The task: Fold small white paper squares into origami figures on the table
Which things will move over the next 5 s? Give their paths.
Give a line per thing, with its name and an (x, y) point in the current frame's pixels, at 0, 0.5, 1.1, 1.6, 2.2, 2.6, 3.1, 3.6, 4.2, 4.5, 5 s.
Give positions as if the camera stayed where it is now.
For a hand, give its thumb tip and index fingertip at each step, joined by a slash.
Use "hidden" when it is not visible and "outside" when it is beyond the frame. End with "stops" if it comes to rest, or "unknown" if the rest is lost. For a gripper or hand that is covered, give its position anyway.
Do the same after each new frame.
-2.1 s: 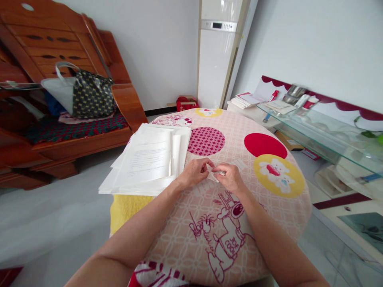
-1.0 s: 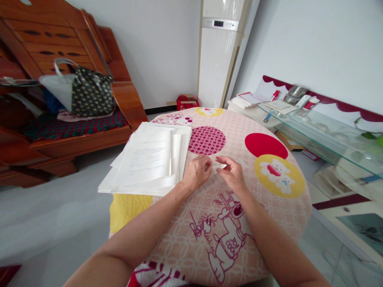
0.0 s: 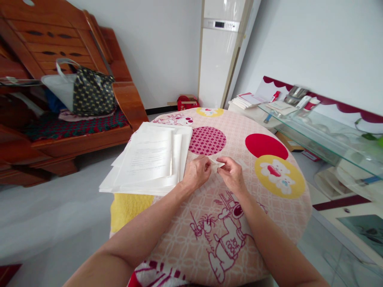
small white origami figure: (216, 165) (216, 168) (219, 173) (215, 170) (215, 165) (231, 147) (231, 134) stops
left hand: (207, 167)/(210, 169) (208, 169)/(211, 170) (210, 171)/(213, 174) (208, 168)/(212, 170) (203, 157)/(207, 157) (202, 161)/(206, 159) (203, 164)/(207, 163) (195, 159)/(200, 156) (167, 178)/(172, 154) (167, 178)/(172, 158) (166, 177)/(171, 159)
right hand: (217, 168)/(217, 160) (222, 167)/(218, 164) (223, 168)/(230, 176) (226, 165)/(225, 170) (224, 169)/(220, 170) (236, 153)/(232, 155) (234, 139)/(230, 139) (219, 164)/(216, 166) (221, 165)/(219, 168) stops

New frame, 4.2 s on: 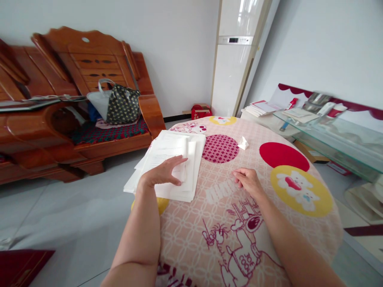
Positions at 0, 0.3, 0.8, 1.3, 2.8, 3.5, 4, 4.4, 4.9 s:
white paper sheet with handwriting: (169, 152) (169, 152) (169, 152) (169, 152) (170, 158) (203, 166) (220, 171) (229, 169) (233, 170)
white paper sheet: hidden hidden hidden hidden hidden (200, 152) (218, 158) (218, 157) (220, 159)
left hand: (181, 183)/(187, 160) (181, 182)/(186, 163) (180, 182)/(185, 164) (180, 181)/(185, 167) (175, 176)/(176, 177) (214, 178)/(215, 180) (208, 154)/(207, 157) (205, 156)/(205, 160) (214, 173)/(210, 170)
right hand: (234, 173)/(232, 176) (234, 173)/(233, 177) (234, 173)/(233, 177) (234, 173)/(233, 177) (234, 173)/(234, 178) (222, 181)/(218, 172) (235, 174)/(236, 179) (242, 171)/(243, 173) (243, 171)/(243, 170)

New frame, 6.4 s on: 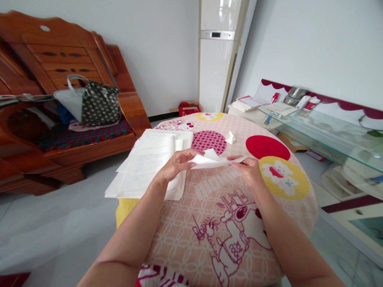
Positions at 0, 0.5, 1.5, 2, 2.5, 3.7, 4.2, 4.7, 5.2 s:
white paper sheet with handwriting: (217, 163) (216, 158) (207, 164) (206, 164) (217, 154) (217, 170) (219, 167) (219, 159) (220, 162)
white paper sheet: (209, 155) (197, 151) (155, 161) (156, 157) stops
left hand: (197, 165)/(201, 158) (192, 157)/(188, 147) (136, 161)/(143, 153) (135, 147)/(131, 138) (195, 174)/(205, 159) (190, 170)/(203, 160) (198, 185)/(212, 168) (206, 172)/(209, 173) unknown
right hand: (232, 165)/(231, 161) (234, 165)/(233, 162) (228, 169)/(225, 166) (229, 169)/(227, 167) (236, 159)/(237, 160) (234, 169)/(231, 167) (236, 167)/(235, 164) (241, 168)/(235, 162) (238, 170)/(239, 175)

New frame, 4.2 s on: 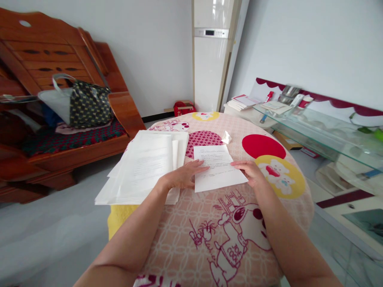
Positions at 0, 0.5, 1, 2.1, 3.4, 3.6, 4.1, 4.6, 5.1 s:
left hand: (194, 187)/(208, 169) (202, 174)/(206, 175) unknown
right hand: (233, 167)/(232, 165) (237, 169)/(231, 163) (235, 171)/(236, 175) (228, 166)/(225, 163) (227, 165)/(225, 163) (227, 165)/(225, 164) (227, 165)/(225, 164) (225, 164)/(220, 162) (214, 178)/(212, 178)

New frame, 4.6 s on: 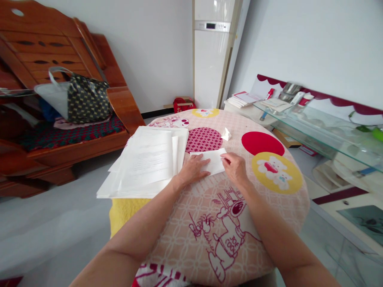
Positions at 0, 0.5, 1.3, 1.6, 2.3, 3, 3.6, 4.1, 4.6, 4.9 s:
white paper sheet with handwriting: (211, 162) (211, 160) (212, 162) (212, 161) (211, 163) (208, 162) (210, 157) (214, 151) (211, 155) (211, 155)
left hand: (208, 173)/(210, 161) (208, 173)/(209, 161) (209, 173)/(209, 160) (211, 174)/(209, 159) (194, 176)/(204, 161) (187, 153)/(193, 148) (186, 154)/(191, 147) (190, 148)/(193, 137) (199, 153)/(208, 145) (200, 152)/(208, 147)
right hand: (224, 160)/(219, 159) (214, 174)/(211, 174) (226, 167)/(224, 168) (216, 173)/(215, 173) (237, 171)/(233, 171) (210, 176)/(210, 175) (218, 166)/(213, 168) (227, 159)/(223, 160) (224, 161)/(219, 161) (225, 161)/(220, 160)

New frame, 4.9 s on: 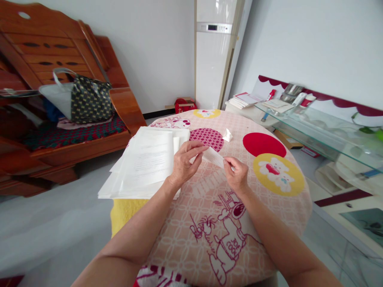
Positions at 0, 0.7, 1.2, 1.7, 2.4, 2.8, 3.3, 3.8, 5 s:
white paper sheet with handwriting: (212, 156) (212, 158) (212, 158) (211, 157) (213, 169) (217, 174) (225, 190) (224, 193) (225, 194)
left hand: (202, 153)/(209, 148) (203, 152)/(207, 150) (203, 153)/(208, 150) (205, 153)/(206, 149) (210, 158)/(210, 160) (216, 165)/(215, 167) (218, 171)/(218, 172) (217, 173)/(216, 175) (220, 171)/(217, 174)
right hand: (226, 162)/(221, 161) (227, 162)/(221, 160) (227, 162)/(222, 160) (224, 164)/(218, 163) (217, 165)/(209, 156) (218, 168)/(208, 159) (226, 170)/(225, 173) (220, 176)/(224, 182) (222, 174)/(223, 180)

